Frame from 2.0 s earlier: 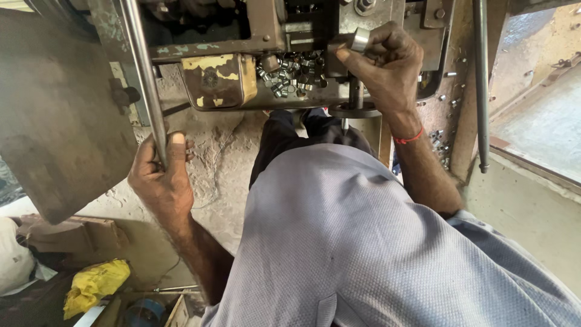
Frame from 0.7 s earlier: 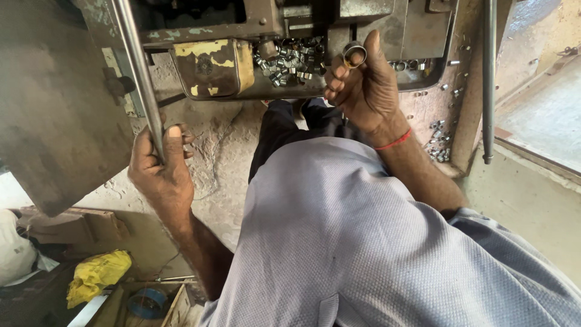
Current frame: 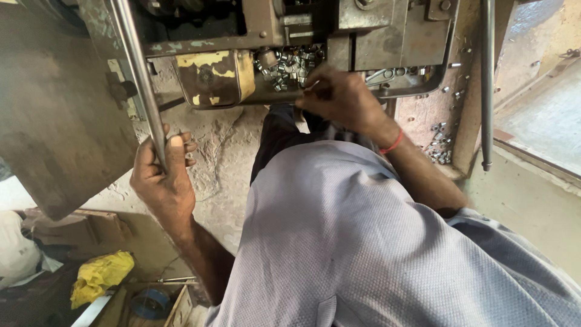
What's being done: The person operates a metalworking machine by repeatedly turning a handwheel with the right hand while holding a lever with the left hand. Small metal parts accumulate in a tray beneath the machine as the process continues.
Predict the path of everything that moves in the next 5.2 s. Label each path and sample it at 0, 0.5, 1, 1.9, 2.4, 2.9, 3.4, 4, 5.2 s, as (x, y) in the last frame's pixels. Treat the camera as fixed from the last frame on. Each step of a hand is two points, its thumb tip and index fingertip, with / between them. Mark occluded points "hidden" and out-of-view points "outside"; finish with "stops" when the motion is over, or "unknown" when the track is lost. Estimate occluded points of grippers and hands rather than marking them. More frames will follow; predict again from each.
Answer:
long steel lever: (141, 77) (133, 59) (141, 63) (140, 63) (129, 57) (135, 65) (145, 79) (147, 84) (148, 91)
shiny metal ring: (313, 88) hidden hidden hidden (418, 19) (399, 57) (358, 50) (327, 65) (310, 106)
right hand: (305, 98)/(310, 86) (411, 6)/(419, 0) outside outside (446, 12)/(422, 32) (428, 53)/(403, 67) (364, 58)/(366, 39) (313, 81)/(335, 74) (302, 107)/(306, 103)

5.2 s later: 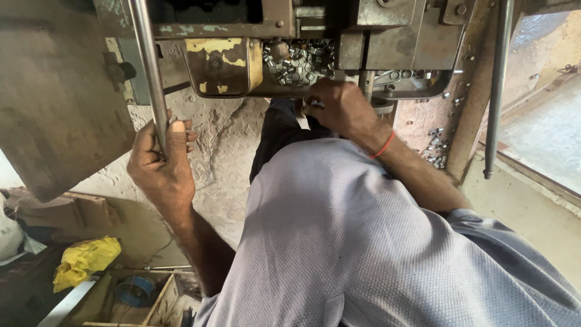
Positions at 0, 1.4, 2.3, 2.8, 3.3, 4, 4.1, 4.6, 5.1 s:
long steel lever: (152, 73) (152, 41) (164, 64) (166, 63) (108, 72) (91, 57) (91, 58) (80, 44) (115, 37)
metal handwheel: (379, 106) (379, 106) (379, 106) (379, 106) (379, 106) (347, 128) (348, 128) (347, 130) (353, 129)
shiny metal ring: (314, 103) hidden hidden hidden hidden hidden hidden hidden outside
left hand: (177, 124)/(171, 116) (180, 122)/(174, 114) (188, 117)/(180, 112) (183, 117)/(164, 111) (64, 175)/(83, 160) (14, 190)/(40, 172) (11, 192)/(37, 175) (2, 192)/(27, 170) (124, 169)/(81, 172)

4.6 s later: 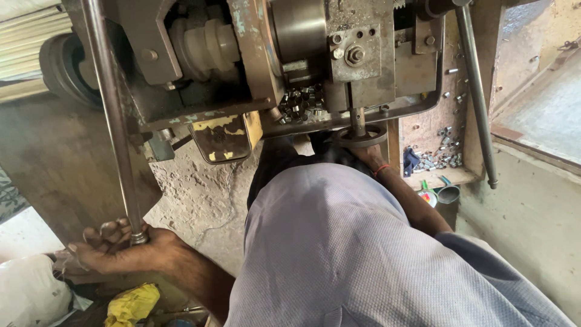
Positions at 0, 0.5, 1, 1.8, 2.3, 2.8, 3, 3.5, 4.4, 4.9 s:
long steel lever: (113, 116) (141, 110) (117, 118) (91, 106) (90, 108) (86, 110) stops
left hand: (78, 253)/(92, 231) (168, 219)/(135, 229) (76, 247)/(84, 230) (24, 243)/(28, 233) (20, 246)/(32, 232) (19, 242)/(25, 234) (19, 244)/(30, 234) (20, 243)/(39, 236) (23, 244)/(24, 234) (21, 241)/(33, 233)
right hand: (338, 141)/(344, 135) (337, 136)/(345, 133) (339, 135)/(344, 132) (333, 140)/(342, 140) (323, 153)/(323, 153) (375, 147)/(370, 137) (343, 156)/(340, 155) (387, 135)/(367, 146) (405, 131)/(381, 155) (394, 133)/(376, 155)

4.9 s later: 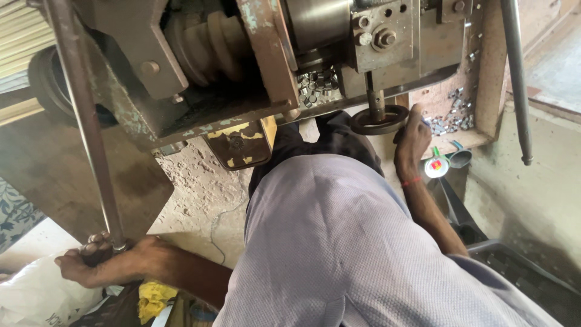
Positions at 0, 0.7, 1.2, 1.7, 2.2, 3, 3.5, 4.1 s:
left hand: (59, 263)/(68, 251) (64, 262)/(80, 249) (71, 262)/(75, 249) (59, 262)/(60, 248) (57, 262)/(55, 250) (58, 259)/(59, 245) (73, 260)/(79, 250) (61, 263)/(58, 250)
right hand: (419, 110)/(397, 132) (366, 141)/(361, 135) (360, 126)/(351, 116) (360, 129)/(360, 125) (430, 105)/(399, 127) (353, 125)/(351, 118) (369, 123)/(359, 118) (379, 122)/(378, 117)

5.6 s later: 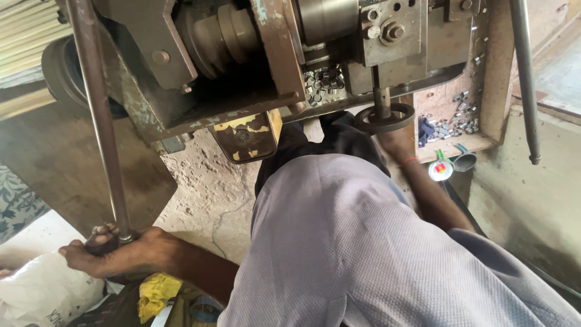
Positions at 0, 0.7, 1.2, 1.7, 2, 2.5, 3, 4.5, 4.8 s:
right hand: (372, 123)/(369, 118) (360, 130)/(361, 128) (373, 131)/(370, 139) (433, 107)/(407, 136) (423, 111)/(401, 135) (397, 130)/(388, 132) (365, 127)/(362, 120) (377, 126)/(379, 123) (401, 127)/(393, 127)

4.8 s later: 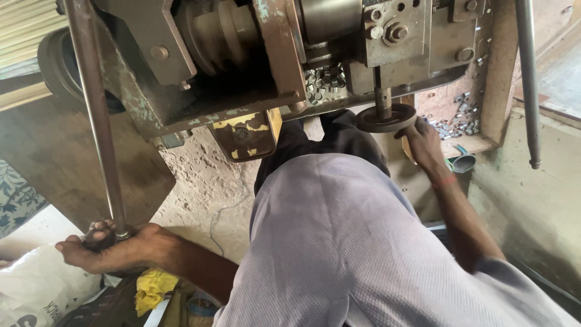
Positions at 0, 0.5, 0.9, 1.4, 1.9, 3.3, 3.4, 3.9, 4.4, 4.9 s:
left hand: (60, 249)/(59, 234) (63, 250)/(69, 238) (55, 252)/(57, 236) (59, 249)/(55, 235) (60, 250)/(69, 235) (59, 249)/(64, 235) (63, 249)/(64, 236) (64, 248)/(58, 237) (61, 248)/(69, 235) (76, 255)/(71, 236)
right hand: (401, 129)/(393, 128) (369, 123)/(371, 122) (372, 126)/(379, 120) (432, 106)/(397, 123) (398, 122)/(384, 131) (367, 130)/(367, 127) (394, 120)/(379, 128) (435, 108)/(406, 136) (364, 125)/(364, 125) (376, 125)/(370, 119)

